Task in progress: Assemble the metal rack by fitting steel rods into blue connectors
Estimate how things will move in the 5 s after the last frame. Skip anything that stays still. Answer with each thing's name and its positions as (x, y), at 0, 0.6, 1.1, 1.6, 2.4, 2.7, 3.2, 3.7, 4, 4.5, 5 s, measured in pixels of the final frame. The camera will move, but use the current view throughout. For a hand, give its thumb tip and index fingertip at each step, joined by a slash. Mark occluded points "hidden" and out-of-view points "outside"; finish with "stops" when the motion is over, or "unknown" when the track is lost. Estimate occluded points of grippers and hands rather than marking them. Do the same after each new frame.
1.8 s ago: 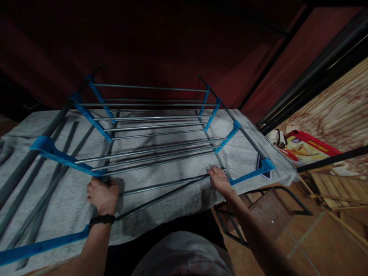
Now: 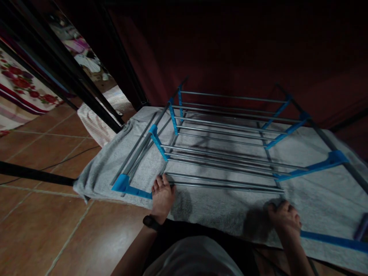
metal rack with blue connectors: (222, 149) (221, 150) (220, 148) (219, 147) (221, 144) (223, 140) (225, 138) stops
left hand: (172, 186)/(163, 175) (172, 183)/(163, 175) (172, 182)/(163, 175) (183, 171)/(180, 161) (218, 107)/(221, 104) (263, 125)/(269, 122) (276, 123)/(287, 124) (280, 119)/(288, 121) stops
right hand: (272, 204)/(285, 202) (269, 200)/(281, 204) (266, 202)/(282, 201) (267, 202)/(277, 195) (237, 209)/(233, 201) (237, 209)/(232, 201) (235, 210)/(231, 200) stops

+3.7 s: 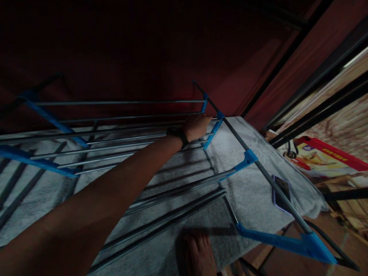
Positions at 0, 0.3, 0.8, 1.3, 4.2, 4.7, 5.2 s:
metal rack with blue connectors: (155, 161) (154, 160) (153, 160) (154, 161) (142, 179) (147, 177) (147, 177)
left hand: (203, 125)/(211, 124) (207, 124)/(212, 123) (205, 125)/(210, 126) (206, 125)/(211, 125) (4, 155)/(17, 133) (15, 149)/(25, 133) (17, 150)/(30, 148)

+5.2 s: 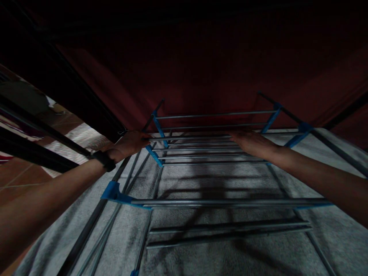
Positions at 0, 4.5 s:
left hand: (151, 142)/(152, 142) (178, 154)/(186, 144)
right hand: (231, 140)/(222, 135) (316, 125)/(312, 130)

